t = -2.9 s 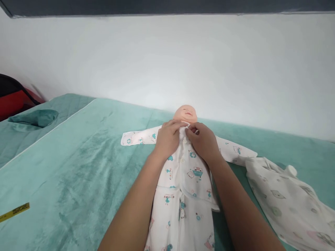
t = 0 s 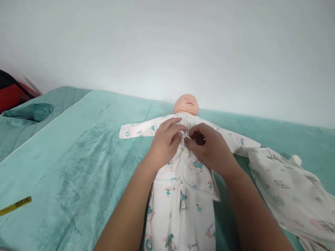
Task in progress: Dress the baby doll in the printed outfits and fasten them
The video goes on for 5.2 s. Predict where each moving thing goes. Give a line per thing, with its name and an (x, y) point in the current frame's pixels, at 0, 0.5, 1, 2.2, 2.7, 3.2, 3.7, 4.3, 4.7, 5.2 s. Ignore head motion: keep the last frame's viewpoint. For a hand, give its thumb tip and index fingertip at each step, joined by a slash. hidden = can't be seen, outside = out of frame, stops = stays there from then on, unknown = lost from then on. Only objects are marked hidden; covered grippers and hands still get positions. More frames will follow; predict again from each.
printed baby shirt: (184, 152) (184, 153) (185, 152) (184, 152) (184, 152) (184, 152) (188, 145) (191, 143) (199, 144) (211, 143)
left hand: (178, 135)/(188, 133) (179, 134)/(186, 134) (180, 134)/(188, 133) (183, 150)/(185, 151) (184, 148)/(188, 150) (185, 141)/(182, 140) (179, 139)/(180, 143) (175, 138)/(178, 135) (155, 126)/(155, 125) (127, 126)/(128, 123)
right hand: (188, 140)/(191, 140) (189, 140)/(190, 141) (192, 139)/(195, 139) (194, 159)/(200, 164) (191, 151)/(192, 156) (192, 143)/(194, 146) (209, 129)/(210, 136) (211, 132)/(215, 138) (210, 131)/(215, 139) (224, 132)/(229, 140)

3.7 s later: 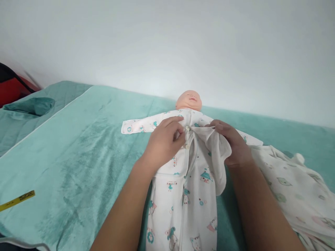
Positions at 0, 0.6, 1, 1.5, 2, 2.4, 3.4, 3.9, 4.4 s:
printed baby shirt: (191, 142) (194, 139) (202, 140) (214, 140) (225, 154) (225, 154) (223, 151) (224, 150) (222, 157)
left hand: (182, 135)/(183, 139) (177, 134)/(181, 131) (157, 121)/(157, 121) (129, 122)/(130, 119) (155, 120)/(156, 115) (161, 120)/(162, 116) (144, 115)/(144, 117) (138, 114)/(142, 113) (160, 120)/(165, 116)
right hand: (213, 125)/(214, 133) (215, 128)/(219, 134) (214, 128)/(219, 135) (228, 128)/(232, 137) (264, 162)/(267, 167) (252, 165)/(256, 173) (227, 125)/(232, 131) (233, 125)/(235, 127) (217, 130)/(208, 120)

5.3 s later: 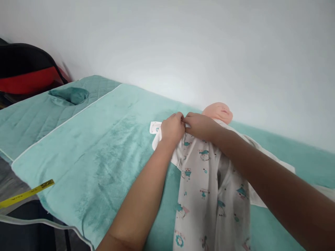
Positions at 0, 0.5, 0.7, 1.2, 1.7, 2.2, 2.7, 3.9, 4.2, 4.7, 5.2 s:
baby doll: (217, 117) (217, 117) (217, 117) (237, 142) (216, 140) (209, 139) (206, 135) (200, 138) stops
printed baby shirt: (173, 148) (172, 147) (171, 148) (187, 153) (177, 150) (251, 176) (253, 176) (246, 171) (262, 181) stops
printed baby pants: (214, 192) (214, 192) (214, 192) (214, 192) (214, 192) (214, 192) (214, 192) (214, 192) (206, 201) (207, 208) (206, 217)
left hand: (180, 122)/(183, 121) (179, 122)/(183, 120) (179, 122)/(183, 119) (176, 124)/(182, 120) (176, 125)/(179, 122) (178, 130)/(186, 115) (239, 150)/(239, 146) (209, 132)/(205, 126) (199, 135)/(192, 129) (204, 138)/(187, 145) (195, 169)/(189, 153)

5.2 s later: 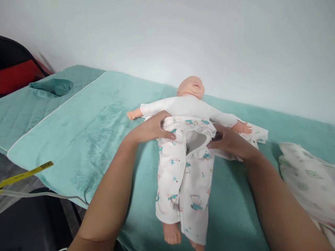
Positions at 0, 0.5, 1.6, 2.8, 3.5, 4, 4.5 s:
printed baby pants: (185, 174) (186, 183) (186, 196) (191, 222) hidden hidden hidden
left hand: (176, 137)/(171, 126) (171, 150)/(166, 136) (164, 159)/(157, 158) (174, 228)/(176, 202) unknown
right hand: (205, 145)/(204, 136) (203, 156)/(209, 146) (210, 167)/(214, 168) (199, 246)/(206, 211) unknown

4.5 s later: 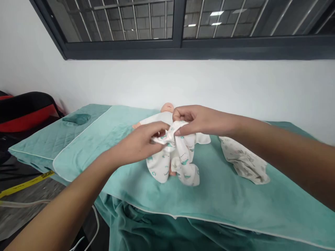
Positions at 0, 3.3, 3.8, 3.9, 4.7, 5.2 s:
baby doll: (165, 119) (169, 130) (166, 126) (159, 122) (127, 119) (130, 119)
printed baby shirt: (202, 138) (202, 138) (202, 138) (202, 138) (202, 138) (174, 136)
printed baby pants: (174, 152) hidden hidden hidden hidden outside
left hand: (166, 145)/(166, 142) (159, 133)/(161, 133) (156, 132)/(154, 130) (146, 128)/(146, 127) (116, 124)/(119, 125) (132, 163)/(131, 156)
right hand: (173, 138)/(179, 131) (171, 115)/(181, 110) (161, 109)/(159, 113) (155, 106)/(154, 112) (161, 119)/(167, 122) (170, 146)/(171, 142)

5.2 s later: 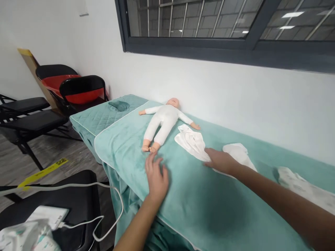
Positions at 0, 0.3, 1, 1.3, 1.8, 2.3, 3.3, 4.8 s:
printed baby shirt: (207, 150) (215, 167) (241, 179) (235, 177) (260, 184) (272, 223) (252, 210) hidden
left hand: (163, 167)/(164, 160) (196, 186)/(211, 172) (224, 181)/(224, 178) (225, 155)/(221, 154) (219, 168)/(214, 160) (259, 195)/(253, 176) outside/(315, 226) unknown
right hand: (205, 163)/(206, 158) (219, 188)/(207, 184) (272, 181)/(255, 167) (264, 166)/(248, 150) (312, 174)/(295, 163) (312, 189)/(295, 174) (268, 210)/(251, 203) (239, 206)/(233, 196)

